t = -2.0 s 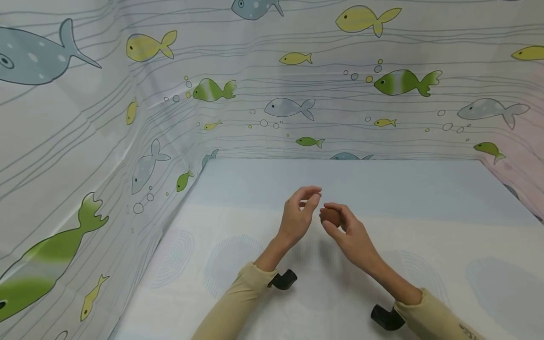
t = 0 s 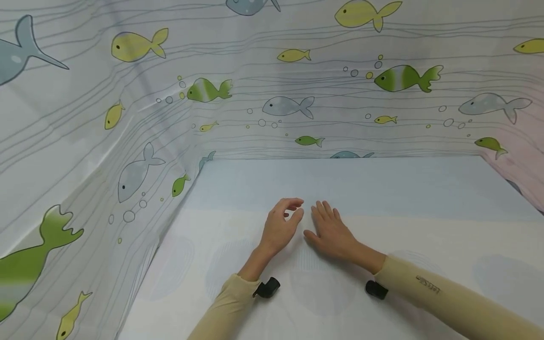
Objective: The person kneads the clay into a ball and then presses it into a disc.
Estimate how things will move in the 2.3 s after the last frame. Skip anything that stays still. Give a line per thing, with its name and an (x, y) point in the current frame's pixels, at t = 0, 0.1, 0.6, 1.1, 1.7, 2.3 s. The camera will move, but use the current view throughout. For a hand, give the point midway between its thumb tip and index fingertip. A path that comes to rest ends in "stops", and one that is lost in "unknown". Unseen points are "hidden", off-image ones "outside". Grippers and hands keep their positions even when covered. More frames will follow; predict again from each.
left hand: (298, 206) (295, 206) (285, 203) (282, 204) (276, 200) (272, 201)

